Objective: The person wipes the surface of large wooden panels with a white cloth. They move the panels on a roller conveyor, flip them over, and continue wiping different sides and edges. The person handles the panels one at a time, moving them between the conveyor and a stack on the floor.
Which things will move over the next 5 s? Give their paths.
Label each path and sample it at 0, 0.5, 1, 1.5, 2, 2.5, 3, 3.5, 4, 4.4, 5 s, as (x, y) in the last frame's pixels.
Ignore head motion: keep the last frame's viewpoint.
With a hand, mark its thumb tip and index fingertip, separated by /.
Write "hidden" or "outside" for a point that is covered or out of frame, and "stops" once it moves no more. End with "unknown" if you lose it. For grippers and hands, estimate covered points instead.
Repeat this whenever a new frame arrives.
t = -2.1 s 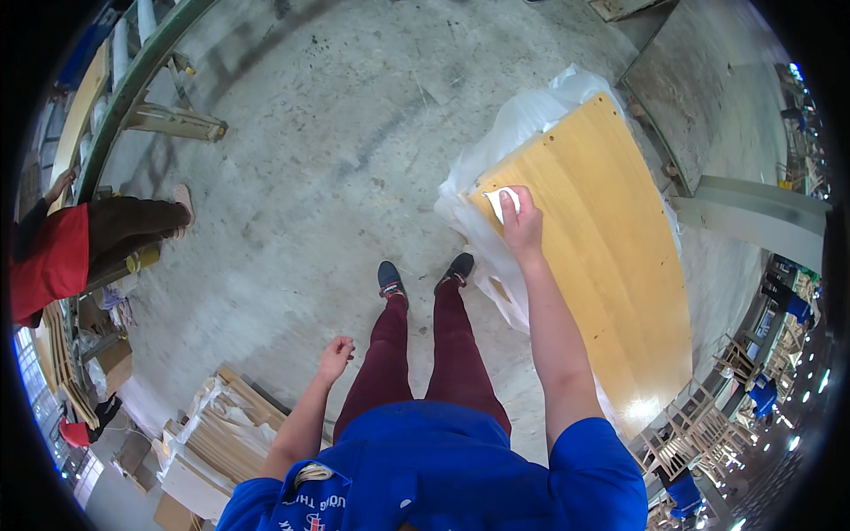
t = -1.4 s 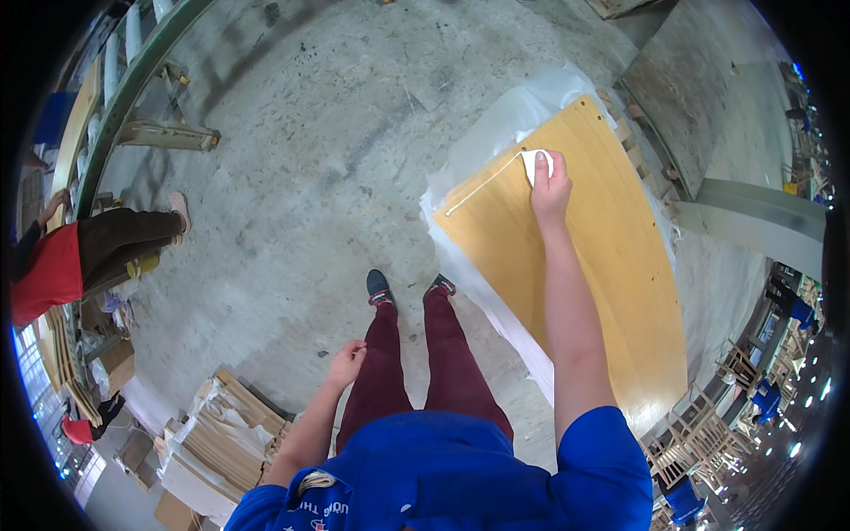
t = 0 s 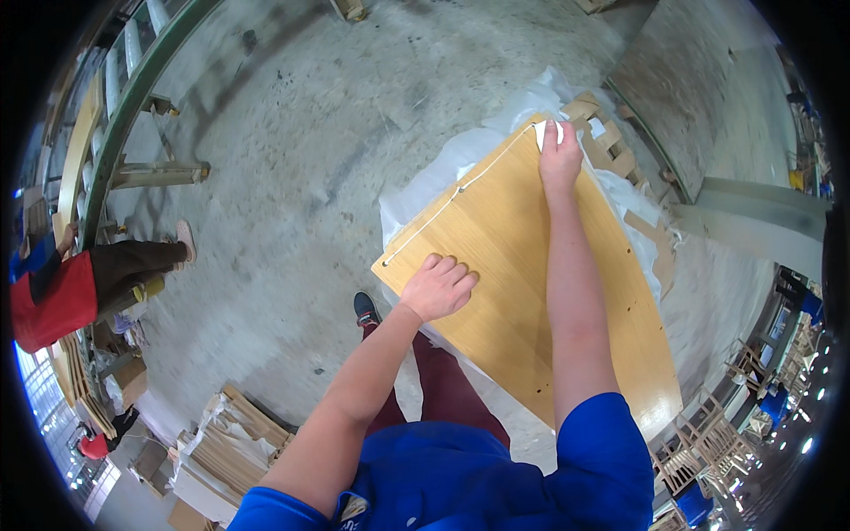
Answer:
small white glue piping bag: (547, 134) (566, 136) (565, 143) (567, 151) (608, 217) (627, 256) (637, 286) (656, 334) (657, 334) (664, 360) (667, 374)
left hand: (466, 287)/(473, 277) (464, 286)/(472, 277) (466, 288)/(474, 279) (465, 290)/(474, 280) (461, 286)/(470, 276) (455, 281)/(465, 274) (457, 279)/(464, 272) (542, 341)/(553, 340) (605, 365)/(618, 358) (599, 363)/(615, 354) (594, 357)/(609, 348)
right hand: (550, 120)/(554, 123) (571, 121)/(565, 124) (567, 130)/(570, 133) (570, 138)/(574, 144) (615, 208)/(615, 209) (637, 251)/(635, 251) (647, 280)/(647, 276) (665, 330)/(663, 329) (667, 332)/(662, 330) (672, 359)/(668, 357) (674, 374)/(669, 372)

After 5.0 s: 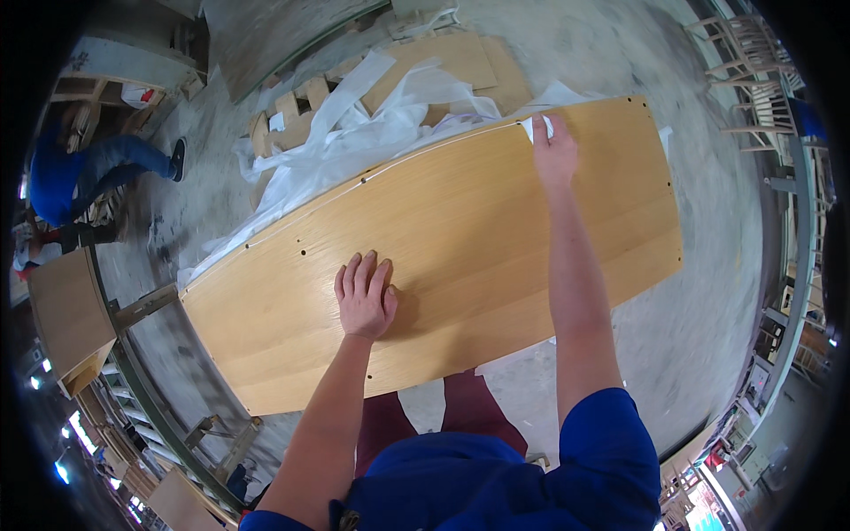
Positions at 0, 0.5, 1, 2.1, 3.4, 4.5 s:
small white glue piping bag: (537, 127) (602, 117) (637, 113) (656, 118) (681, 218) (636, 256)
right hand: (536, 116)/(542, 118) (606, 104)/(605, 108) (645, 102)/(645, 109) (662, 108)/(662, 116) (688, 212)/(684, 217) (651, 253)/(634, 243)

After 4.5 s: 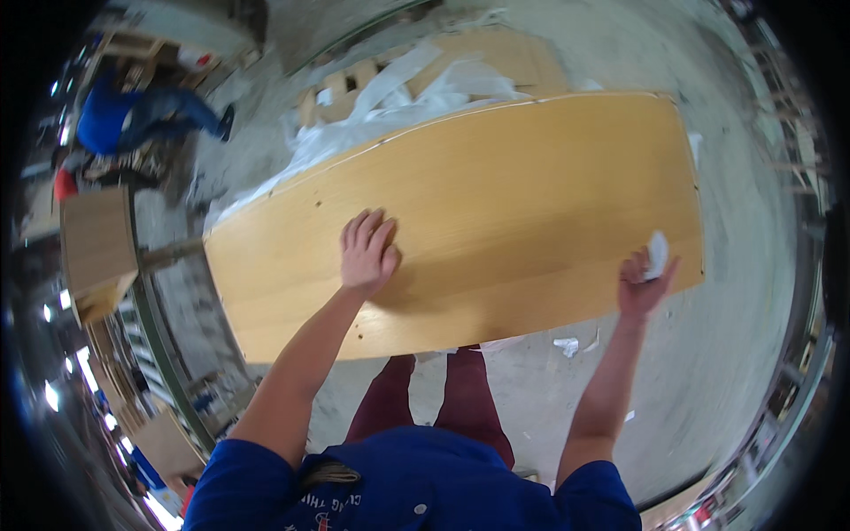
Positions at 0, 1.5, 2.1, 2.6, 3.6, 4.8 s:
small white glue piping bag: (655, 256) (378, 324) (357, 241) (345, 196) (401, 322) (411, 508)
left hand: (391, 246)/(391, 221) (307, 306)/(301, 300) (311, 311)/(305, 303) (313, 312)/(306, 303) (311, 327)/(306, 322) (404, 520)/(407, 506)
right hand: (672, 256)/(654, 241) (368, 321)/(376, 315) (346, 236)/(356, 230) (332, 189)/(344, 181) (394, 305)/(381, 310) (399, 504)/(405, 502)

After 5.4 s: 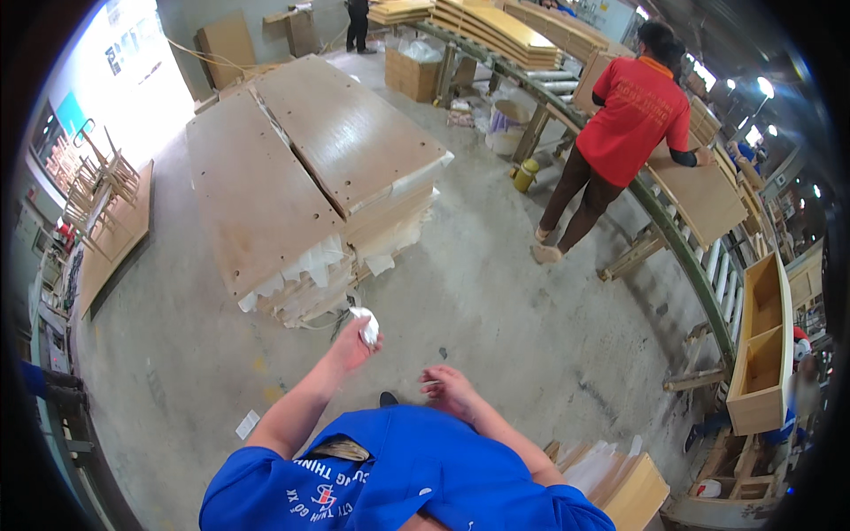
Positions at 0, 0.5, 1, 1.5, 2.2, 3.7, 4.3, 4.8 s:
small white glue piping bag: (365, 325) (407, 231) (498, 166) (543, 130) (513, 74) (560, 57) (555, 54) (541, 53)
left hand: (373, 320)/(374, 318) (420, 242)/(414, 234) (504, 169)/(501, 162) (543, 129)/(536, 138) (513, 75)/(511, 79) (514, 36)/(515, 33) stops
right hand: (435, 372)/(427, 372) (495, 301)/(490, 305) (504, 168)/(496, 170) (547, 129)/(544, 129) (513, 72)/(507, 72) (560, 54)/(563, 58) (555, 52)/(557, 56) (541, 51)/(543, 55)

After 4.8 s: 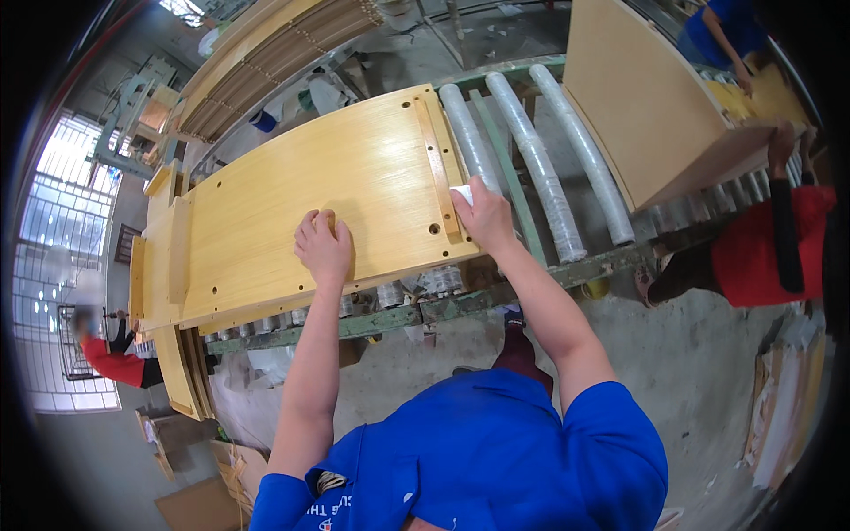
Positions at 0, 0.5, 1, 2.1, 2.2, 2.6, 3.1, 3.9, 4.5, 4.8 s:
small white glue piping bag: (462, 195) (492, 195) (457, 78) (441, 93) (446, 102) (455, 135) (458, 147) (484, 227) (405, 202) (342, 260)
left hand: (340, 224)/(330, 213) (342, 226)/(335, 215) (344, 228)/(333, 219) (343, 227)/(332, 219) (344, 226)/(331, 218) (343, 226)/(331, 218) (343, 225)/(330, 219) (342, 226)/(332, 218) (210, 315)/(201, 316) (183, 285)/(178, 286)
right hand: (454, 192)/(471, 193) (495, 189)/(488, 187) (443, 76)/(446, 78) (429, 94)/(445, 91) (434, 106)/(448, 101) (443, 137)/(455, 131) (447, 151)/(460, 144) (472, 236)/(483, 225) (406, 199)/(384, 189) (344, 245)/(318, 247)

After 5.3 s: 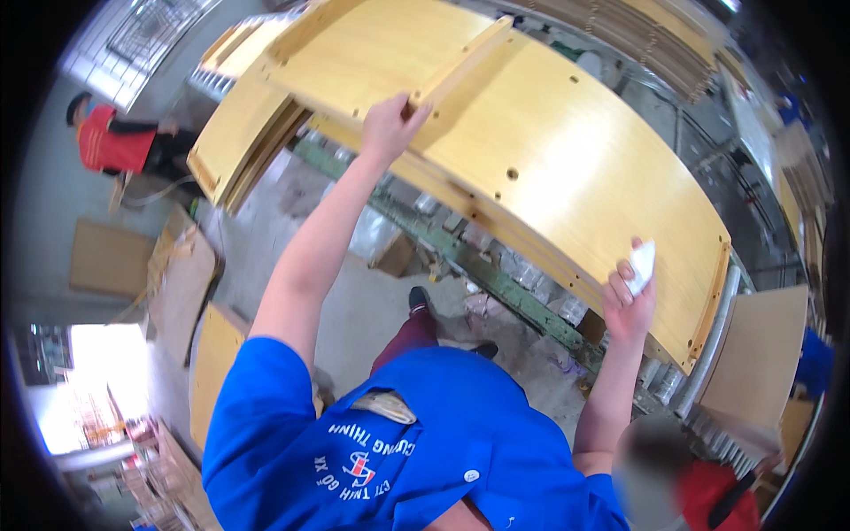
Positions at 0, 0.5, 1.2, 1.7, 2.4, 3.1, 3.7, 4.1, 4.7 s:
small white glue piping bag: (640, 267) (567, 77) (548, 52) (538, 64) (492, 135) (472, 148) (549, 36) (513, 73) (524, 105)
left hand: (433, 110)/(413, 112) (439, 151)/(438, 132) (434, 152)/(431, 144) (432, 143)/(434, 136) (430, 134)/(430, 129) (426, 133)/(425, 131) (429, 143)/(428, 138) (427, 142)/(425, 139) (386, 152)/(394, 121)
right hand: (649, 261)/(636, 238) (570, 65)/(569, 71) (542, 42)/(550, 58) (532, 56)/(539, 69) (482, 123)/(493, 134) (464, 135)/(477, 145) (541, 33)/(552, 45) (507, 73)/(517, 85) (529, 98)/(516, 87)

